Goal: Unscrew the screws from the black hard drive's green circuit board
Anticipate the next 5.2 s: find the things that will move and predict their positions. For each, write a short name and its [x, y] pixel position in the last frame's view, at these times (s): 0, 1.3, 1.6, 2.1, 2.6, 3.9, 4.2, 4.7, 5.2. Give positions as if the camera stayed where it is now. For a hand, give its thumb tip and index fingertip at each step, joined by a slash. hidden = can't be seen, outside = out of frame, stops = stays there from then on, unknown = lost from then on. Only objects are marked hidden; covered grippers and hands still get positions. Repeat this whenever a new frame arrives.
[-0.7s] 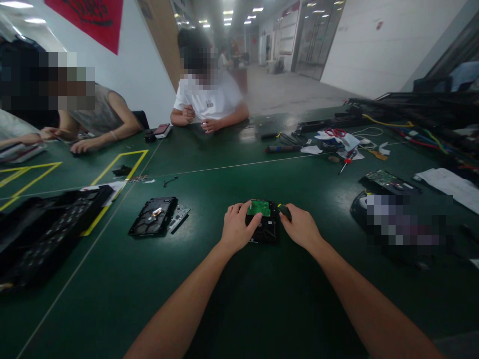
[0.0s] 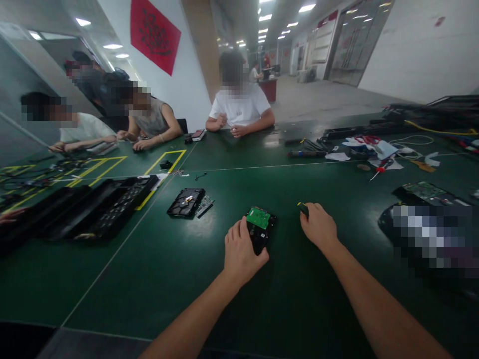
black hard drive with attached green circuit board: [258, 230] [117, 265] stops
black hard drive with bare underside: [186, 202] [186, 202] [192, 199] [225, 199] [253, 198] [241, 208] [240, 208] [249, 215] [252, 222]
small loose green circuit board: [204, 206] [204, 206] [204, 206] [242, 205] [271, 207] [295, 209] [297, 208] [301, 207] [301, 207]
left hand: [261, 245]/[247, 216] [195, 205]/[181, 195] [198, 204]/[192, 195] [236, 207]/[229, 195] [266, 208]/[257, 193] [242, 219]/[231, 197] [243, 220]/[228, 196] [244, 228]/[239, 199] [272, 241]/[265, 206]
right hand: [302, 211]/[303, 209] [299, 211]/[300, 211] [298, 211]/[299, 210] [294, 210]/[297, 209] [294, 210]/[293, 205] [286, 215]/[301, 202] [291, 214]/[304, 199] [295, 215]/[307, 209] [298, 217]/[309, 207]

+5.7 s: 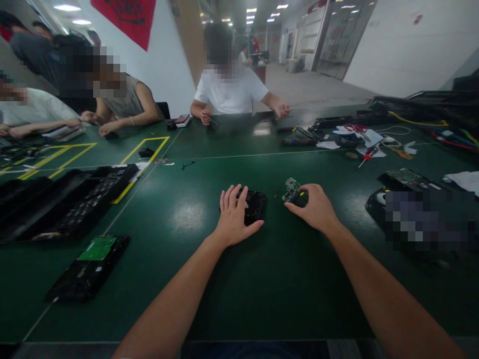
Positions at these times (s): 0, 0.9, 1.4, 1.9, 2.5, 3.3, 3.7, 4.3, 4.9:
small loose green circuit board: [291, 189] [253, 202] stops
black and yellow screwdriver: [302, 197] [274, 213] [283, 214] [278, 211] stops
left hand: [260, 219]/[248, 188] [256, 217]/[257, 203] [258, 221]/[251, 196] [260, 220]/[257, 206] [249, 216]/[238, 193] [255, 223]/[252, 206] stops
right hand: [287, 203]/[297, 188] [263, 216]/[266, 201] [270, 218]/[270, 210] [266, 211]/[263, 199] [259, 213]/[261, 197] [258, 219]/[263, 197] [259, 220]/[263, 198] stops

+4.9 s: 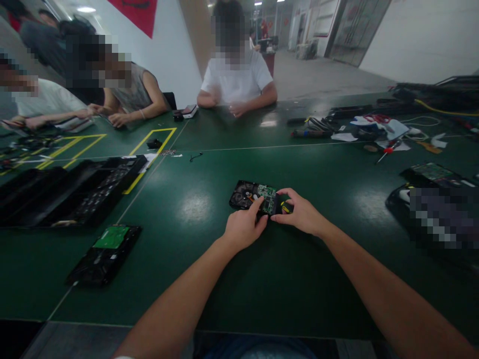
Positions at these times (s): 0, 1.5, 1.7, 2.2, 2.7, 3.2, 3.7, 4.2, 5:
small loose green circuit board: [266, 198] [251, 192] [251, 192] [251, 193] [254, 189] [275, 199] [274, 198] [270, 197] [270, 198]
black and yellow screwdriver: [287, 207] [297, 189] [289, 189] [310, 188] [315, 188] [304, 200] [299, 198] [294, 197] [292, 198]
left hand: [264, 217]/[261, 197] [242, 191]/[237, 197] [241, 191]/[236, 197] [242, 191]/[238, 197] [250, 195]/[244, 192] [259, 204]/[258, 199] [255, 203]/[239, 189] [248, 200]/[234, 188] [249, 201]/[240, 186]
right hand: [272, 217]/[277, 193] [288, 189]/[290, 188] [284, 188]/[285, 188] [304, 187]/[306, 185] [306, 186]/[304, 180] [287, 197]/[288, 198] [285, 196]/[285, 195] [281, 197]/[281, 188] [280, 197]/[281, 188]

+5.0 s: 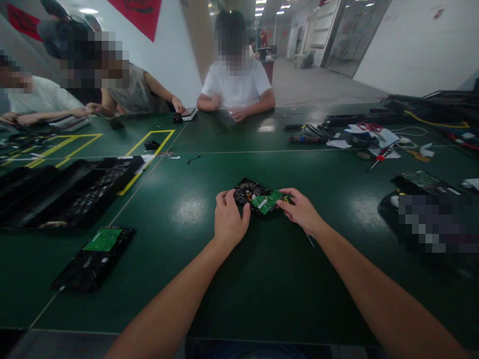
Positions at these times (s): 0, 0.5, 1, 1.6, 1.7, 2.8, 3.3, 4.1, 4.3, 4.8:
black hard drive with bare underside: [252, 197] [252, 197] [256, 197] [259, 197] [259, 198] [262, 195] stops
left hand: [246, 204]/[237, 189] [265, 221]/[248, 191] [264, 223]/[253, 190] [260, 219]/[254, 190] [260, 219]/[253, 189] [255, 216]/[254, 193] [255, 217]/[254, 195] [255, 216]/[256, 201] [256, 216]/[256, 200] [258, 213]/[255, 201]
right hand: [276, 201]/[277, 192] [277, 201]/[277, 192] [276, 204]/[276, 199] [282, 199]/[283, 195] [282, 199]/[283, 195] [276, 202]/[278, 199] [276, 204]/[277, 199] [277, 207]/[278, 199] [277, 203]/[279, 199] [277, 205]/[279, 205]

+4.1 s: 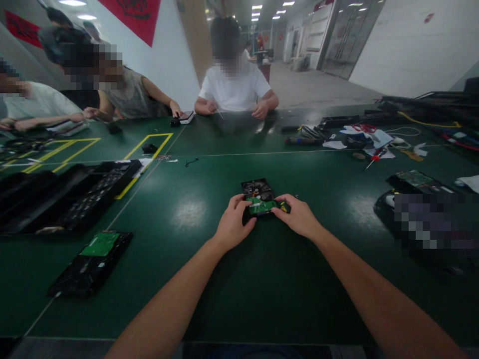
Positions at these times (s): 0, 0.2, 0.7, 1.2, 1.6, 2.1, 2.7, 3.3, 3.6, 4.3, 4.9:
black and yellow screwdriver: [286, 207] [286, 206] [286, 207] [290, 204] [289, 205] [310, 195] [302, 198] [307, 198] stops
left hand: [252, 218]/[253, 203] [253, 218]/[253, 203] [255, 215]/[252, 203] [256, 217]/[256, 204] [257, 217]/[264, 210] stops
right hand: [274, 209]/[275, 201] [274, 205]/[276, 201] [273, 206]/[276, 207] [279, 200]/[278, 200] [280, 200]/[280, 205] [304, 192]/[303, 189] [297, 195]/[296, 196] [301, 194]/[301, 195] [300, 195]/[300, 197] [297, 193]/[296, 195] [301, 194]/[300, 194]

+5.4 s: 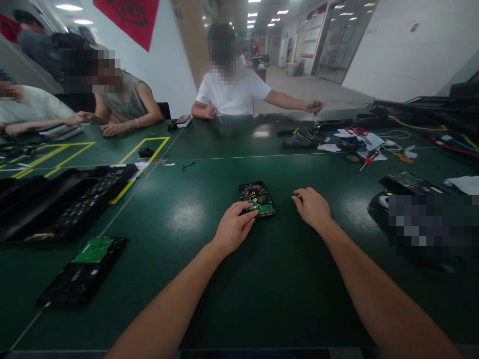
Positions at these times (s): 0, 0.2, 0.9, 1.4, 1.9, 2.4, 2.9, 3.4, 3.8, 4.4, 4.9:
black and yellow screwdriver: [300, 198] [299, 199] [298, 199] [298, 200] [303, 197] [292, 201] [289, 206] [290, 204] [281, 216] [272, 211] [273, 209]
left hand: [253, 218]/[261, 212] [254, 218]/[261, 212] [254, 218]/[261, 212] [254, 218]/[260, 212] [254, 219]/[250, 205] [254, 220]/[248, 201] [247, 217]/[251, 206] [258, 227]/[257, 211] [253, 217]/[259, 215] [257, 222]/[257, 215] [257, 222]/[257, 216]
right hand: [294, 195]/[294, 193] [292, 196]/[293, 196] [292, 196]/[291, 197] [292, 195]/[292, 197] [298, 193]/[297, 194] [287, 198]/[285, 197] [284, 204]/[280, 204] [285, 201]/[281, 201] [262, 215]/[261, 214] [257, 205]/[257, 208] [255, 206]/[257, 209]

